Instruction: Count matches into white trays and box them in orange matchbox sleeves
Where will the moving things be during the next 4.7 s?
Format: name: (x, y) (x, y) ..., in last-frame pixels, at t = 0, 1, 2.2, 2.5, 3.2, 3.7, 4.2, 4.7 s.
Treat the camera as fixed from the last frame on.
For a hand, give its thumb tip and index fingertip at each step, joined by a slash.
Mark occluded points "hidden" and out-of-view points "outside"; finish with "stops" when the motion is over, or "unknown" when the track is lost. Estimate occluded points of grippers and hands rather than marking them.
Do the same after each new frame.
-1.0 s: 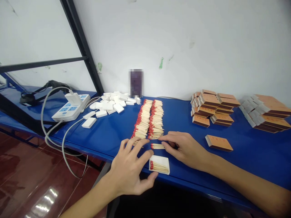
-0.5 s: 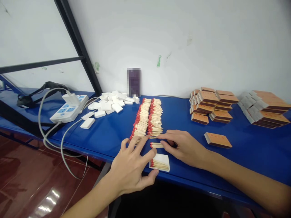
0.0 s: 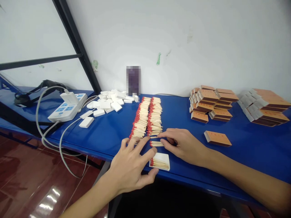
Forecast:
left hand: (155, 168)/(154, 152) (157, 168)/(155, 152) (158, 169)/(157, 153) (154, 166)/(156, 143) (139, 135)/(141, 131) (138, 137)/(139, 133) (135, 136)/(137, 136) (134, 137)/(138, 138)

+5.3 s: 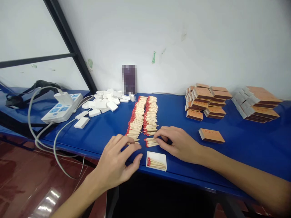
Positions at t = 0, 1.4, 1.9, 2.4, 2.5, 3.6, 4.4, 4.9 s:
right hand: (158, 140)/(156, 142) (155, 139)/(156, 140) (154, 138)/(157, 141) (155, 140)/(156, 144) (155, 144)/(155, 144) stops

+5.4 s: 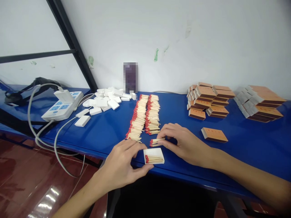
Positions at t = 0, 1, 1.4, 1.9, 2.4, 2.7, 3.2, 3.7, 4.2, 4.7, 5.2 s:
white matchbox tray: (154, 156) (155, 161) (154, 162) (154, 159) (153, 159) (153, 159) (154, 159) (153, 159) (156, 162) stops
small bunch of red-tipped matches: (157, 142) (155, 159) hidden hidden hidden hidden hidden hidden hidden hidden hidden
few loose red-tipped matches: hidden (147, 143) (146, 144) (153, 146) (152, 149) (153, 146) (155, 146) (154, 147) (153, 147) (155, 146) (157, 146)
left hand: (150, 162)/(148, 152) (153, 170)/(147, 155) (152, 171)/(147, 157) (151, 169)/(147, 145) (143, 152)/(147, 150) (145, 153)/(148, 150) (150, 166)/(149, 147) (152, 168)/(148, 154) (150, 171)/(151, 155) (152, 176)/(152, 147) (143, 160)/(148, 147)
right hand: (157, 141)/(160, 146) (151, 143)/(155, 144) (152, 144)/(155, 147) (155, 148)/(161, 154) (151, 152)/(157, 158) (153, 146)/(156, 152) (156, 154)/(156, 161) (154, 154)/(158, 158) (161, 153)/(159, 155) (160, 158)/(157, 159) (160, 145)/(162, 149)

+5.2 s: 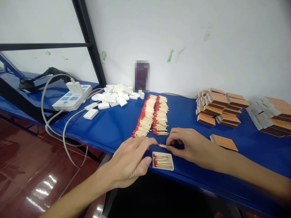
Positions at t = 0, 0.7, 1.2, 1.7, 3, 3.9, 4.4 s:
small bunch of red-tipped matches: hidden hidden hidden (160, 132) (162, 137) stops
few loose red-tipped matches: (164, 146) (161, 158) hidden hidden hidden hidden hidden
left hand: (153, 157)/(157, 146) (143, 170)/(157, 147) (160, 168)/(162, 158) (162, 169)/(163, 155) (160, 167)/(162, 158) stops
right hand: (167, 145)/(169, 150) (171, 161)/(169, 164) (171, 155)/(173, 158) (169, 143)/(171, 148) (167, 139)/(165, 141) (169, 144)/(167, 147) (166, 142)/(164, 144)

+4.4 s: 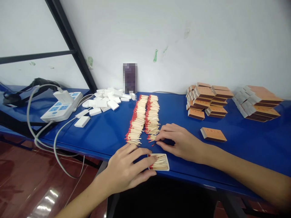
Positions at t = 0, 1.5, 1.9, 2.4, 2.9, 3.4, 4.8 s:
left hand: (154, 170)/(155, 160) (155, 168)/(152, 154) stops
right hand: (158, 142)/(157, 144) (158, 137)/(159, 140) (157, 140)/(159, 143) (158, 140)/(160, 143) (160, 140)/(164, 144) (159, 141)/(158, 145) (160, 138)/(159, 142)

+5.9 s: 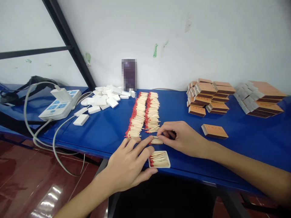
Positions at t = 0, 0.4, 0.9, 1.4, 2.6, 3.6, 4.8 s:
left hand: (157, 169)/(151, 153) (157, 168)/(152, 152) (157, 168)/(152, 152) (156, 167)/(151, 152) (154, 168)/(151, 153) (153, 162)/(150, 149) (153, 163)/(154, 153)
right hand: (159, 136)/(159, 140) (159, 133)/(159, 136) (159, 133)/(160, 136) (159, 132)/(160, 135) (158, 145)/(159, 142) (159, 143)/(162, 146) (161, 139)/(161, 141)

